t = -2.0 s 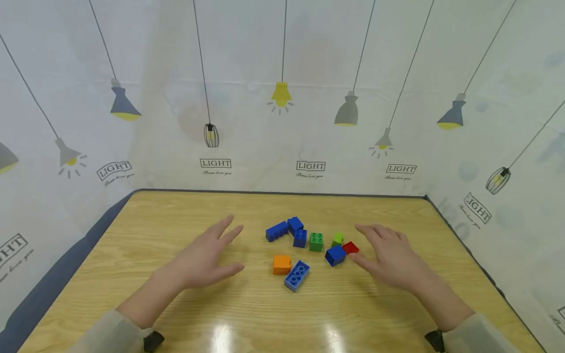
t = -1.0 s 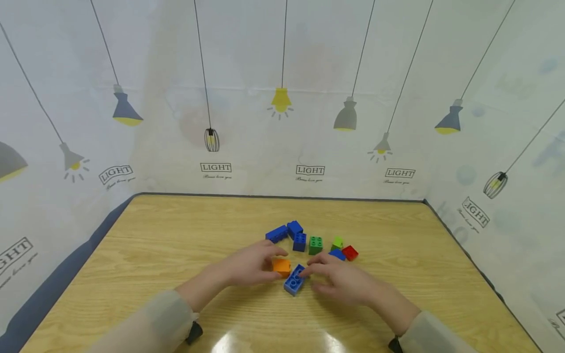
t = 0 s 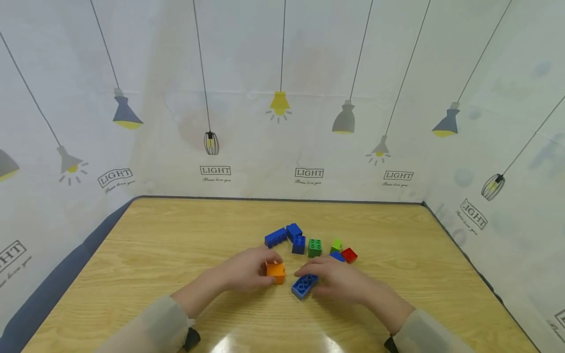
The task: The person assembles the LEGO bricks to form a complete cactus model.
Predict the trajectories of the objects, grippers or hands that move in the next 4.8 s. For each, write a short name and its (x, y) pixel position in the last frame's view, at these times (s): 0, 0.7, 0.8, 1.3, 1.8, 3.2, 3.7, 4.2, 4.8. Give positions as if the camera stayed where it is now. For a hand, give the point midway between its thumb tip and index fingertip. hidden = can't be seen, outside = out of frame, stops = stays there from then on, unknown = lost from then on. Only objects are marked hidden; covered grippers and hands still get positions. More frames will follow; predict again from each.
orange square brick: (275, 273) (278, 264) (279, 263) (282, 261) (281, 260) (284, 260) (287, 264) (288, 266) (288, 269)
light blue long brick: (305, 285) (317, 263) (319, 260) (316, 252) (313, 252) (301, 249) (300, 250) (299, 252) (298, 255)
left hand: (280, 268) (280, 261) (281, 260) (283, 259) (282, 258) (287, 254) (289, 255) stops
right hand: (303, 278) (311, 261) (313, 255) (316, 244) (314, 241) (302, 246) (300, 248) (300, 250) (298, 253)

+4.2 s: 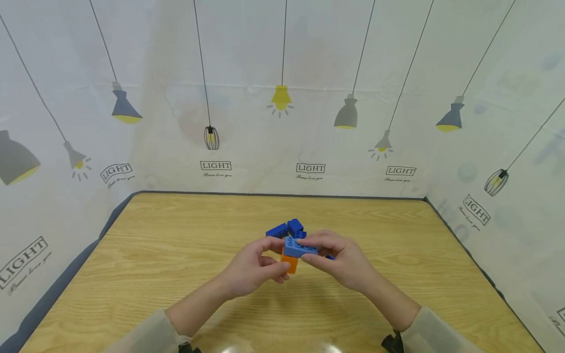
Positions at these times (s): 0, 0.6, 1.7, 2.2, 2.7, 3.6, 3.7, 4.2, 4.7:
orange square brick: (290, 263) (289, 265) (288, 265) (287, 268) (289, 269) (288, 279) (288, 280) (288, 285) (288, 286)
light blue long brick: (300, 248) (299, 252) (298, 251) (296, 255) (297, 254) (294, 271) stops
left hand: (292, 252) (291, 256) (290, 242) (289, 245) (289, 250) (289, 267) stops
right hand: (301, 246) (300, 250) (300, 250) (298, 253) (300, 250) (297, 267) stops

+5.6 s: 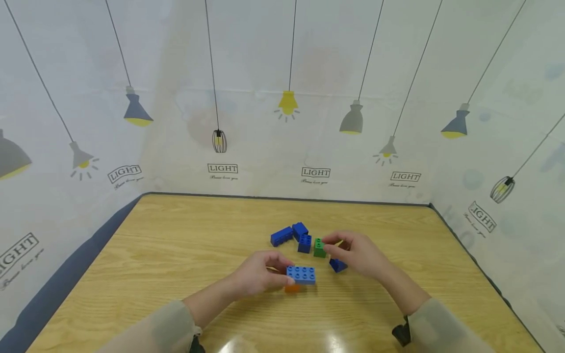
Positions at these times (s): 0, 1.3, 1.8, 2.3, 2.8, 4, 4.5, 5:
lime green square brick: hidden (341, 246) (343, 239) (345, 238) (348, 231) (295, 269) stops
right hand: (321, 242) (339, 241) (339, 236) (341, 235) (341, 227) (294, 265) stops

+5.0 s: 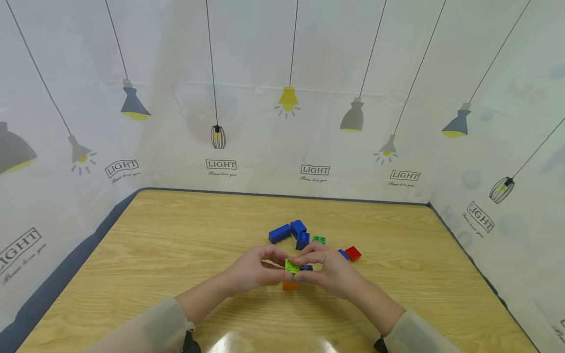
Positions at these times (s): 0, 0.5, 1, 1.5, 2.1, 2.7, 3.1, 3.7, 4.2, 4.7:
dark blue long brick: (280, 233) (280, 233) (280, 233) (280, 233) (280, 233) (280, 233) (280, 233) (280, 233) (280, 232) (285, 217)
right hand: (292, 266) (294, 263) (293, 264) (293, 263) (299, 258) (316, 243) (308, 226) (285, 224) (282, 227) (285, 214)

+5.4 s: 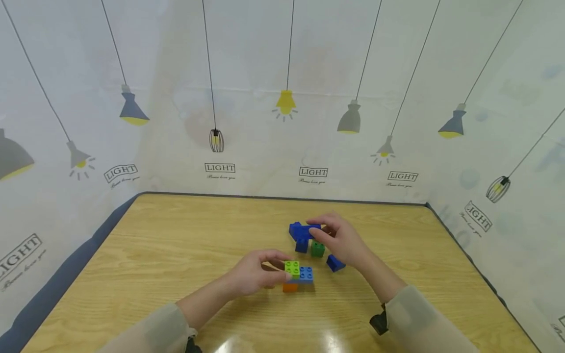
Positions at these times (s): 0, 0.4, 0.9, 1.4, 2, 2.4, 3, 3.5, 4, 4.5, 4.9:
dark blue long brick: (308, 232) (311, 241) (317, 243) (296, 260) (287, 264) stops
right hand: (308, 224) (316, 231) (320, 240) (302, 255) (297, 262) stops

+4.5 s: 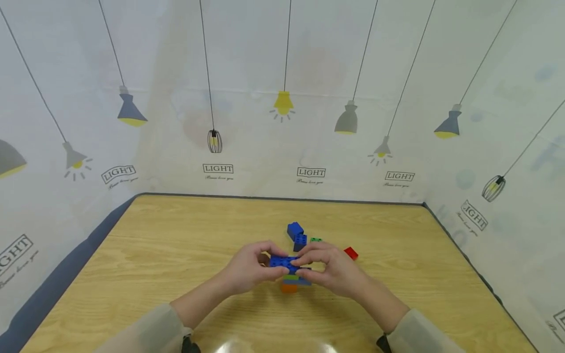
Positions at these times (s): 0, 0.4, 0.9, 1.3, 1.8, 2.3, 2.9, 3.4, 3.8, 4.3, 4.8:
green square brick: (315, 240) (315, 240) (315, 240) (315, 240) (315, 240) (313, 247) (304, 237) (276, 251) (267, 260) (274, 261) (276, 262)
right hand: (296, 266) (295, 266) (296, 264) (318, 238) (318, 233) (315, 241) (306, 229) (282, 243) (274, 254) stops

